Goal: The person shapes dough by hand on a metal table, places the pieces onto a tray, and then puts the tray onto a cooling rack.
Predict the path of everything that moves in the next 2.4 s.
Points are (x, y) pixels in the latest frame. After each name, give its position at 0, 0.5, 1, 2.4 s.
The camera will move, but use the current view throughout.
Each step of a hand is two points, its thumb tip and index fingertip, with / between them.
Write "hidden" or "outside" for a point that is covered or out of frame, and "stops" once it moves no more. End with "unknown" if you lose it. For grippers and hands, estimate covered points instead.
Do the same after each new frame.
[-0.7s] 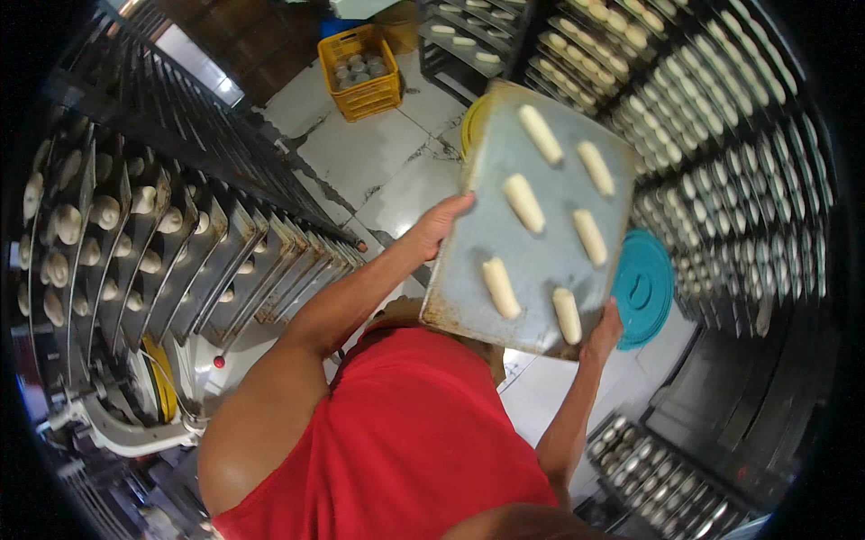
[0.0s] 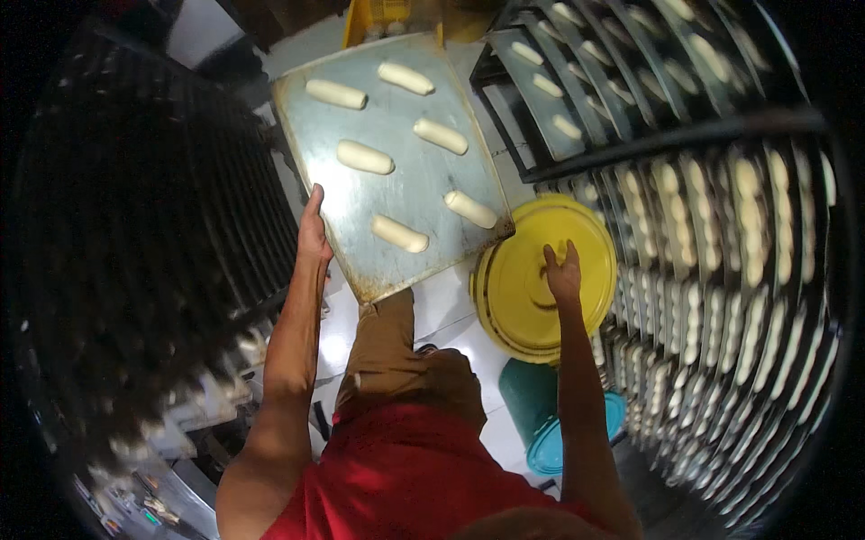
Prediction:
metal baking tray with six dough rolls: (392, 159) (441, 109) (472, 109) (531, 130)
left hand: (317, 179)/(342, 175) (390, 114)/(405, 117) (432, 117)/(447, 121) (530, 125)/(528, 127)
right hand: (547, 242)/(565, 239) (539, 266)/(569, 257) (536, 278)/(571, 263) (515, 282)/(560, 264)

